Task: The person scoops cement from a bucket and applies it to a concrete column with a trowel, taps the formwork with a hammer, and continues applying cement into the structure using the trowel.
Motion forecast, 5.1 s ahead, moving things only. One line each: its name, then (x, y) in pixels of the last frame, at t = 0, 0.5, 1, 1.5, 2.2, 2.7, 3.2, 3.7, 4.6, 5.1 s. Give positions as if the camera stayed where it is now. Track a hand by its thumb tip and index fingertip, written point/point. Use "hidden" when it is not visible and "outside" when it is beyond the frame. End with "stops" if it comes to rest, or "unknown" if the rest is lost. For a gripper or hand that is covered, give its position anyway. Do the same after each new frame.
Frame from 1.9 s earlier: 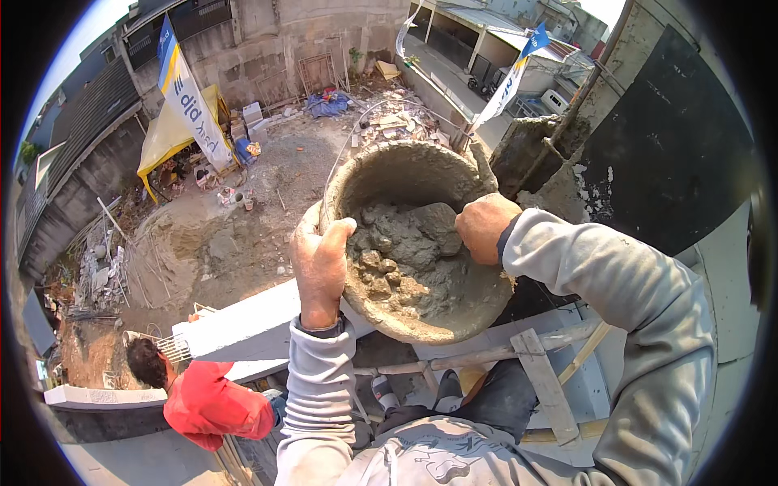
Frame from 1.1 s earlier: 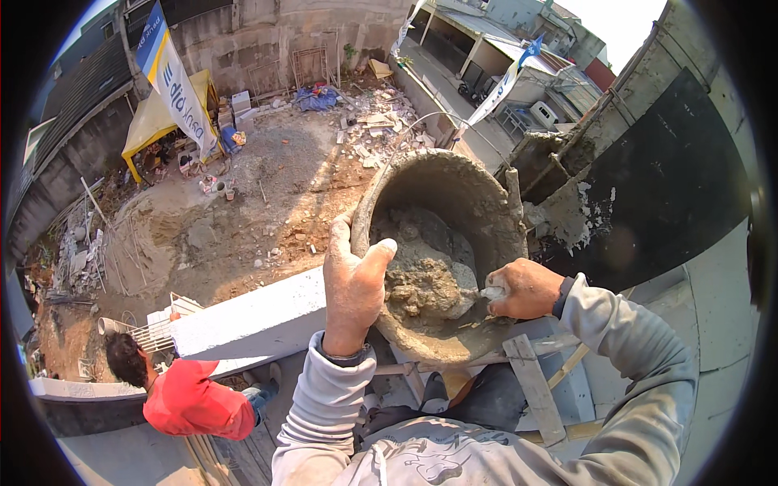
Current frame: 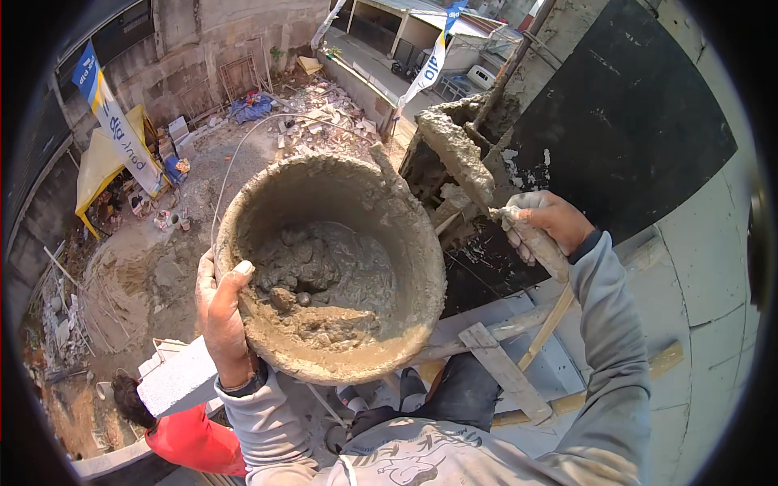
cement-coated bucket with wire handle: (328, 267) (327, 269) (326, 267) (322, 263) (317, 248) (290, 267) (287, 279) (295, 277) stops
wooden-handled trowel: (494, 211) (486, 196) (489, 236) (504, 179) (428, 289) (400, 243) (407, 216) (410, 225) (419, 236) (418, 238)
left hand: (242, 268)/(234, 238) (236, 270)/(229, 235) (232, 266)/(228, 234) (229, 263)/(228, 233) (220, 238)/(231, 211) (194, 265)/(204, 242) (186, 281)/(191, 256) (196, 280)/(199, 249) stops
right hand: (514, 218)/(509, 226) (501, 200)/(498, 206) (500, 238)/(506, 247) (510, 189)/(520, 186) (420, 294)/(421, 299) (396, 238)/(396, 240) (403, 210)/(400, 217) (409, 219)/(404, 224) (421, 246)/(410, 245) (408, 242)/(399, 240)

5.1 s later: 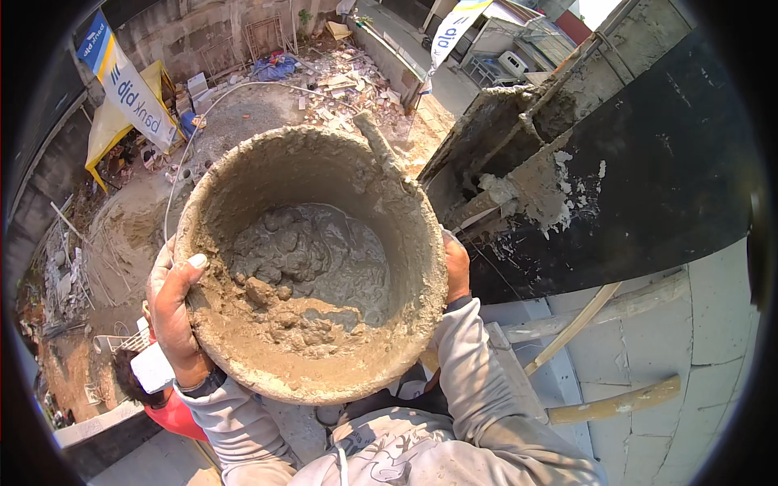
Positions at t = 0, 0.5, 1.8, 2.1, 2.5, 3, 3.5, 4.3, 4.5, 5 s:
wooden-handled trowel: (446, 228) (436, 205) (456, 172) (443, 171) (438, 185) (442, 188) (435, 190) (449, 198) (449, 202) (422, 246)
right hand: (435, 231)/(425, 227) (450, 204)/(435, 203) (461, 179)/(446, 178) (455, 178)/(440, 176) (448, 182)/(432, 182) (452, 187)/(436, 186) (443, 193)/(426, 195) (457, 195)/(442, 196) (462, 201)/(443, 204) (419, 242)/(411, 248)

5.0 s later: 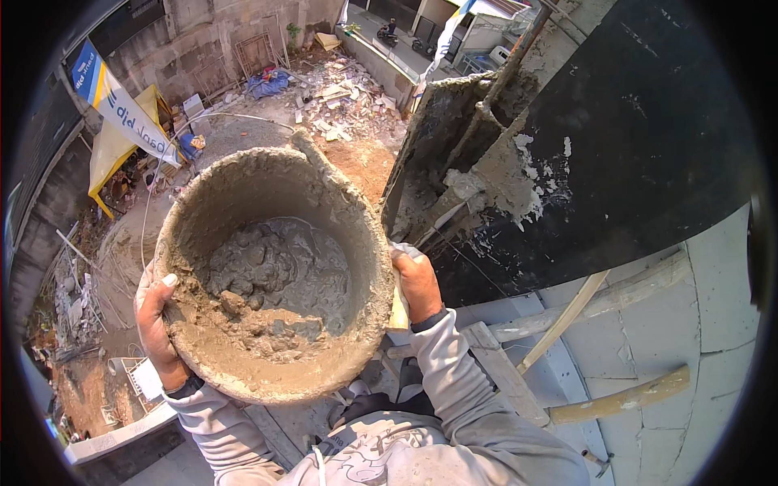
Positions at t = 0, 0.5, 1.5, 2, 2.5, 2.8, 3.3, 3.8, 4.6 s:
cement-coated bucket with wire handle: (274, 275) (269, 270) (274, 276) (275, 275) (279, 272) (279, 266) (276, 280) (290, 290) (286, 276)
wooden-handled trowel: (395, 249) (421, 229) (413, 217) (419, 227) (423, 218) (440, 228) (358, 247) (374, 296) (370, 311)
left hand: (166, 281)/(171, 248) (165, 273)/(173, 243) (167, 283)/(169, 249) (166, 285)/(169, 250) (171, 271)/(176, 237) (179, 262)/(184, 239) (182, 274)/(182, 237) (215, 262)/(207, 215) (206, 238)/(208, 199)
right hand: (391, 245)/(384, 252) (424, 224)/(419, 230) (402, 233)/(397, 235) (419, 224)/(414, 232) (419, 213)/(417, 227) (427, 263)/(444, 237) (403, 245)/(398, 233) (409, 312)/(406, 292) (401, 324)/(391, 301)

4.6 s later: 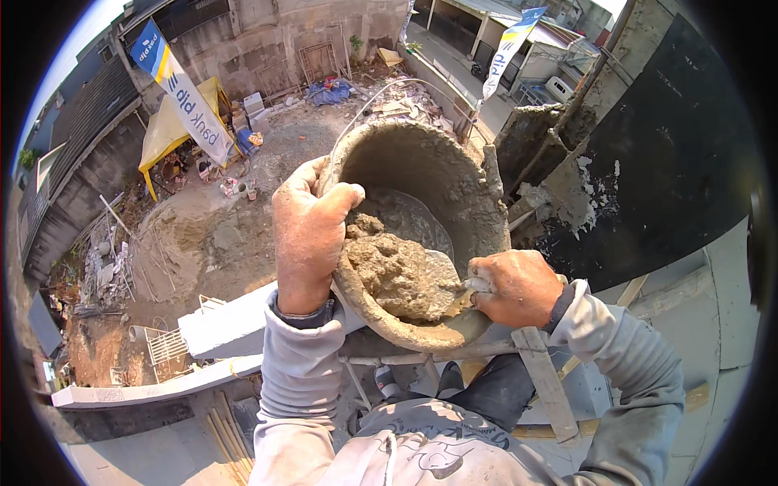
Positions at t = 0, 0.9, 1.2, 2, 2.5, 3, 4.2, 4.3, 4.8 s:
cement-coated bucket with wire handle: (416, 234) (380, 238) (383, 240) (396, 241) (416, 243) (397, 243) (385, 243) stops
wooden-handled trowel: (462, 286) (544, 266) (573, 201) (465, 203) (460, 275) (464, 260) (545, 216) (509, 240) (494, 235)
left hand: (354, 189)/(352, 162) (288, 207)/(294, 193) (285, 206)/(293, 189) (315, 204)/(313, 181) (364, 206)/(351, 175) (316, 210)/(315, 193) (285, 216)/(290, 194) stops
right hand: (488, 298)/(480, 280) (566, 279)/(568, 268) (571, 211)/(571, 218) (489, 218)/(491, 203) (487, 286)/(483, 272) (490, 279)/(492, 260) (549, 234)/(549, 238) (514, 256)/(514, 259) (494, 237)/(490, 242)

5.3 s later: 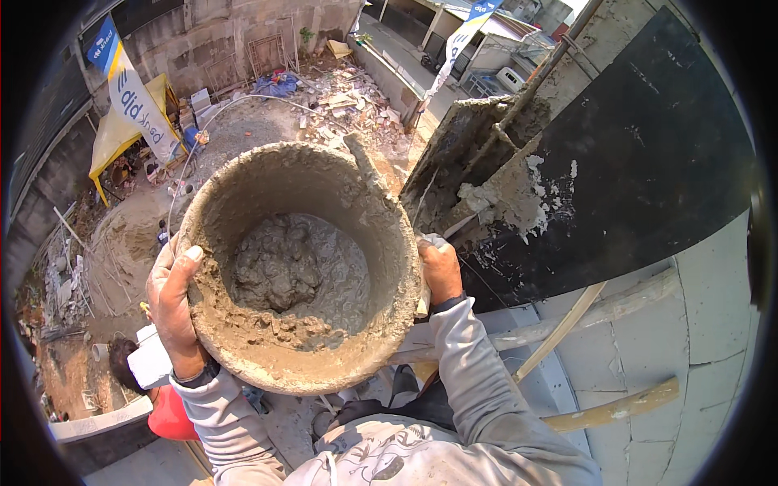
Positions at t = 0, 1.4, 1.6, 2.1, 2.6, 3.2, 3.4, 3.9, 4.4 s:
cement-coated bucket with wire handle: (298, 267) (297, 266) (294, 268) (295, 269) (296, 269) (301, 268) (292, 269) (298, 266) (248, 244)
wooden-handled trowel: (419, 237) (428, 217) (420, 211) (429, 219) (428, 225) (438, 229) (428, 236) (429, 252) (343, 337)
right hand: (416, 236)/(414, 244) (411, 232)/(411, 233) (418, 218)/(411, 228) (401, 252)/(397, 251) (420, 234)/(409, 247) (422, 227)/(414, 241) (405, 269)/(403, 266) (423, 269)/(424, 270) (340, 303)/(367, 254)

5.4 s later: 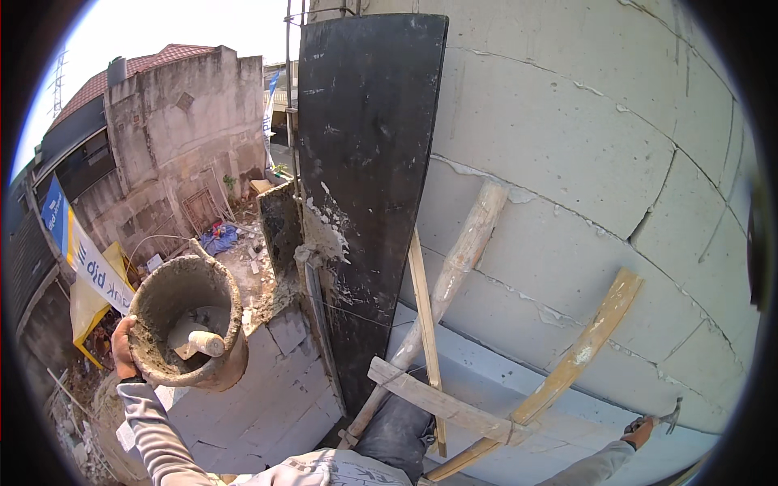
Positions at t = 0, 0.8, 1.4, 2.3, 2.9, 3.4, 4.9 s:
wooden-handled trowel: (192, 341) (205, 334) (201, 337) (209, 339) (212, 340) (211, 342) (204, 340)
claw hammer: (656, 420) (355, 60) (305, 48) (303, 104) (252, 226) (249, 233) (242, 220)
right hand: (649, 415)/(646, 420) (347, 89)/(345, 104) (304, 50)/(298, 73) (345, 124)/(355, 138) (326, 219)/(341, 203) (322, 215)/(338, 203) (305, 206)/(325, 191)

